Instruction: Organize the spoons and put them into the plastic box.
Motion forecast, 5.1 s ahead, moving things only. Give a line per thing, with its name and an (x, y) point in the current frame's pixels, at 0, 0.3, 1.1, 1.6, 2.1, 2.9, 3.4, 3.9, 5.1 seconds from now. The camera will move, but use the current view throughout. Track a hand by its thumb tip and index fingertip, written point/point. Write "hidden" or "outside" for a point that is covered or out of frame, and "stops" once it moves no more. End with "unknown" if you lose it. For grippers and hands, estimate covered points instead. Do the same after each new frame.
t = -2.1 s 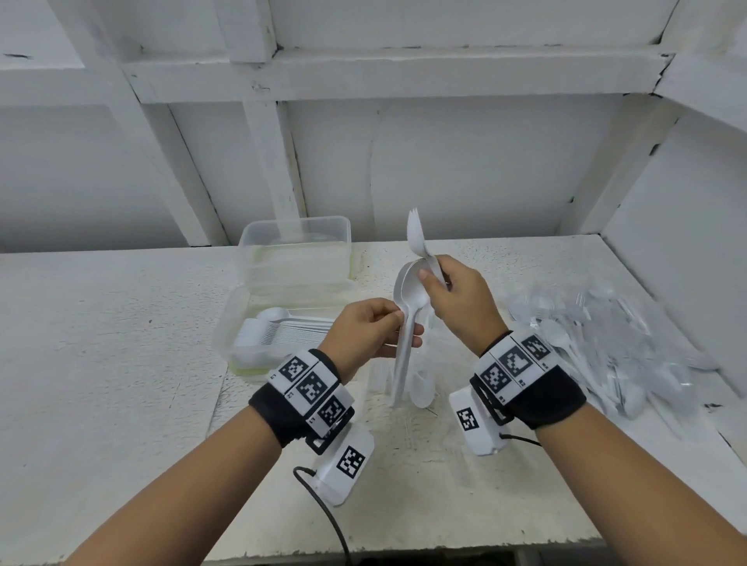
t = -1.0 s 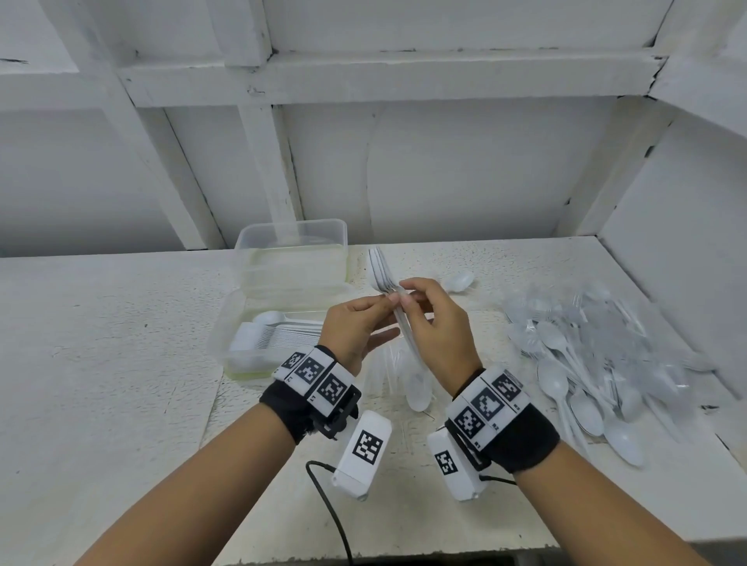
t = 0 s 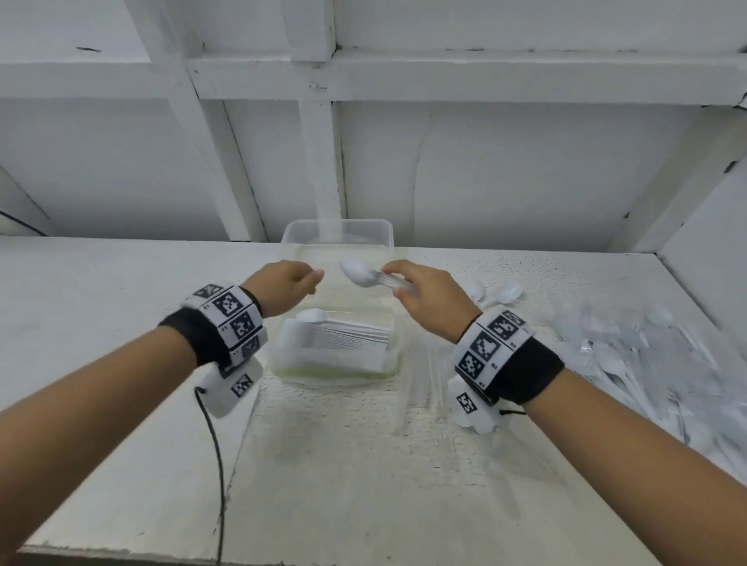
stack of white plastic spoons: (376, 278) (354, 296) (346, 299) (353, 311) (333, 313) hidden hidden hidden hidden
left hand: (322, 267)/(318, 285) (305, 295)/(311, 298) (313, 317)/(318, 310) (315, 317)/(316, 311) (313, 316)/(320, 318) (280, 294)/(283, 282) (278, 287)/(280, 282) (326, 265)/(330, 270) (472, 417)/(467, 403)
right hand: (394, 285)/(379, 266) (383, 297)/(359, 287) (377, 298)/(354, 285) (384, 309)/(364, 308) (363, 302)/(343, 303) (349, 316)/(332, 316) (346, 310)/(338, 315) (390, 279)/(376, 280) (517, 374)/(518, 351)

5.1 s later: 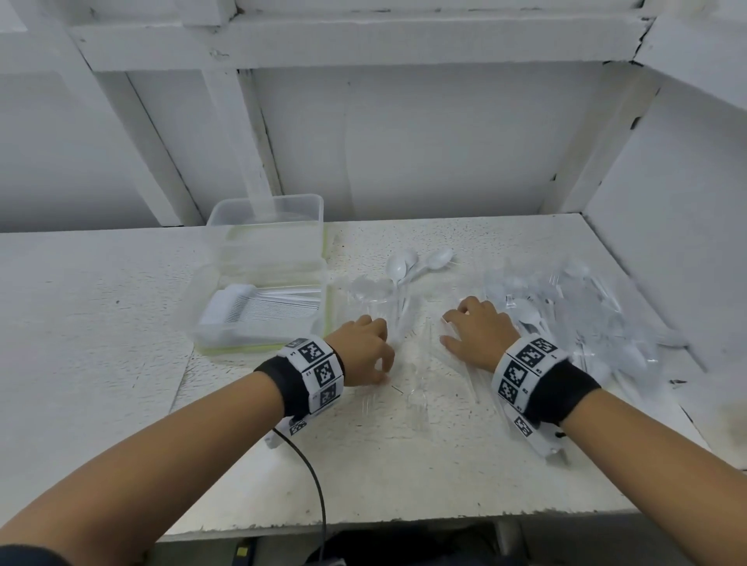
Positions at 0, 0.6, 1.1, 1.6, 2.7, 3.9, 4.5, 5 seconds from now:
white plastic spoon: hidden (388, 340) (362, 281) (357, 241) (406, 224) (369, 205) (347, 222) (349, 228)
white plastic spoon: (427, 266) (427, 266) (427, 266) (427, 266) (492, 215) (439, 204) hidden hidden
left hand: (393, 376)/(392, 364) (389, 341)/(378, 344) (337, 229)/(343, 241) (352, 210)/(358, 232) (405, 237)/(400, 245) (370, 210)/(372, 208) (349, 237)/(354, 241) (353, 244)/(355, 249)
right hand: (439, 332)/(443, 312) (412, 317)/(407, 324) (426, 300)/(418, 303) (446, 252)/(459, 263) (517, 198)/(516, 196) (434, 223)/(426, 231) (393, 258)/(400, 264) (394, 264)/(407, 258)

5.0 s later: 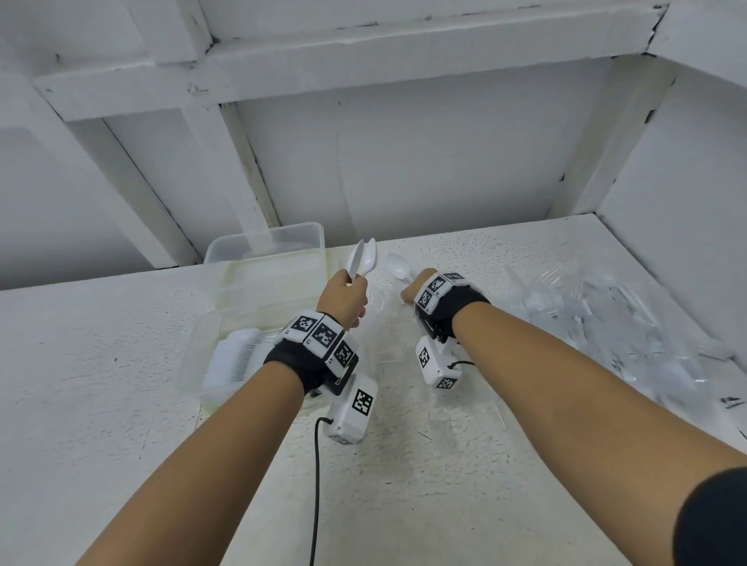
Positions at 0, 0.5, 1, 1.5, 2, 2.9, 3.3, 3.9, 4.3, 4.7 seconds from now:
white plastic spoon: (355, 261) (380, 260) hidden hidden hidden hidden hidden hidden hidden hidden
bunch of white plastic spoons: hidden hidden (430, 285) (427, 260) (410, 274) (539, 345) (539, 352) (448, 297) (386, 277) (368, 282)
stack of white plastic spoons: (402, 271) (444, 243) (514, 229) (538, 251) (554, 354) (614, 254) (560, 291) (521, 259) (444, 273) (430, 286)
left hand: (361, 279)/(363, 283) (389, 278)/(381, 287) (415, 301)/(406, 294) (420, 283)/(411, 282) (400, 295)/(405, 303) (539, 374)/(510, 367) (523, 368)/(513, 377) (445, 312)/(441, 325) (403, 296)/(384, 316) (399, 291)/(381, 318)
right hand: (405, 292)/(420, 287) (446, 246)/(450, 267) (502, 242)/(494, 254) (527, 277)/(520, 286) (563, 391)/(585, 384) (599, 264)/(586, 266) (556, 312)/(554, 320) (514, 286)/(513, 301) (432, 304)/(429, 297) (403, 307)/(402, 325)

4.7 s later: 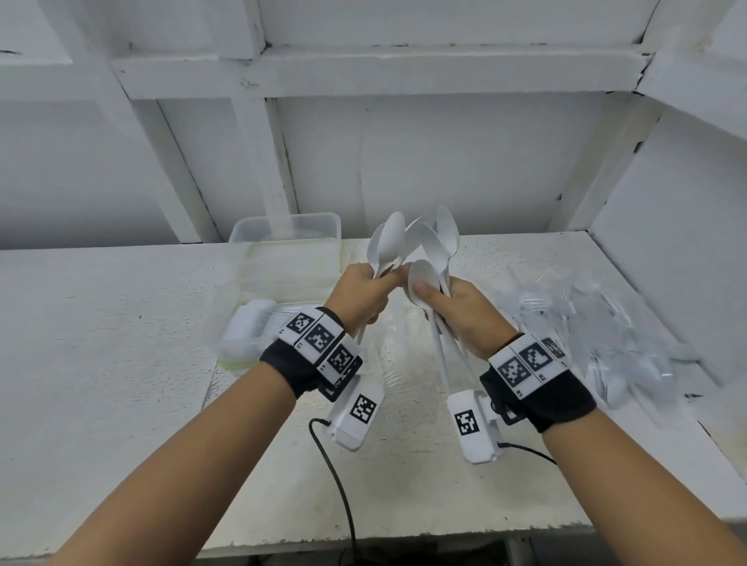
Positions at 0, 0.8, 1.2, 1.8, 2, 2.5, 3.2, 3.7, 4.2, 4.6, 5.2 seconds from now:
bunch of white plastic spoons: (384, 254) (367, 248) (364, 239) (360, 235) (358, 234) (352, 234) (354, 238) (351, 237) (352, 236) (355, 235) (376, 256)
stack of white plastic spoons: (437, 263) (427, 253) (439, 240) (410, 265) (409, 265) (407, 271) (396, 273) (392, 276) (400, 289) (416, 258) (415, 224)
left hand: (410, 265)/(392, 287) (406, 262)/(381, 276) (396, 247)/(401, 262) (394, 248)/(378, 261) (392, 247)/(378, 263) (388, 245)/(378, 263) (392, 248)/(384, 262) (388, 242)/(388, 258) (387, 241)/(387, 258) (380, 241)/(382, 259) (379, 262)/(392, 280)
right hand: (412, 278)/(409, 295) (395, 265)/(409, 286) (426, 252)/(418, 267) (408, 273)/(411, 294) (407, 276)/(408, 292) (420, 276)/(408, 269) (400, 292)/(398, 253) (406, 287)/(390, 261) (405, 291)/(388, 298) (426, 275)/(411, 287) (399, 242)/(408, 265)

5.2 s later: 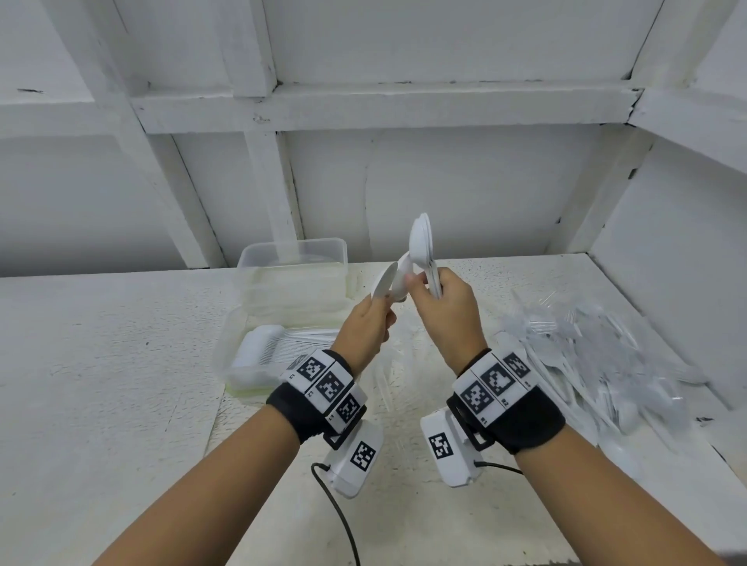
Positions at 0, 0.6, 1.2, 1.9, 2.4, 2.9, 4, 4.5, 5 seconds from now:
bunch of white plastic spoons: (386, 282) (381, 280) (379, 299) (399, 320) (382, 316) hidden hidden hidden hidden
stack of white plastic spoons: (425, 252) (426, 262) (449, 249) (421, 253) (401, 261) (380, 305) (372, 312) (344, 307) (318, 300)
left hand: (389, 288)/(403, 306) (386, 294)/(395, 311) (398, 300)/(412, 302) (382, 279)/(420, 313) (381, 272)/(399, 310) (361, 278)/(403, 296) (362, 265)/(368, 280) (338, 258)/(345, 271) (278, 260)/(289, 272)
right hand: (409, 269)/(418, 292) (406, 275)/(417, 299) (422, 269)/(432, 279) (407, 277)/(408, 278) (394, 282)/(404, 268) (394, 307)/(389, 317) (370, 327)/(366, 299) (348, 326)/(354, 306) (345, 302)/(334, 286)

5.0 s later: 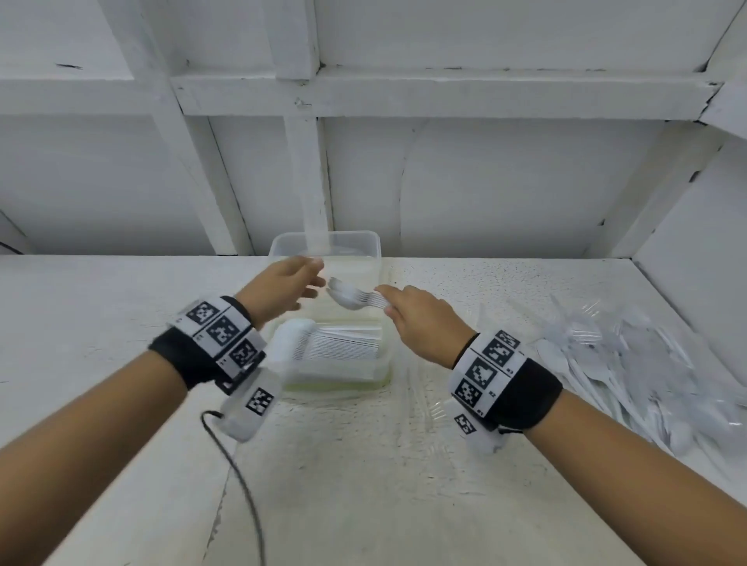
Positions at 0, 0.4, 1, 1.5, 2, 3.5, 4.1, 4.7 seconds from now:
stack of white plastic spoons: (357, 298) (336, 302) (339, 307) (335, 310) (331, 314) hidden hidden hidden
left hand: (320, 255)/(328, 267) (297, 310)/(305, 307) (299, 319)/(302, 323) (298, 319)/(308, 318) (299, 319)/(308, 324) (262, 298)/(260, 292) (532, 337)/(533, 336) (507, 351)/(510, 360)
right hand: (386, 302)/(374, 284) (367, 304)/(364, 302) (364, 308)/(363, 306) (370, 307)/(364, 308) (366, 306)/(358, 306) (345, 314)/(345, 313) (578, 359)/(564, 352) (605, 389)/(592, 391)

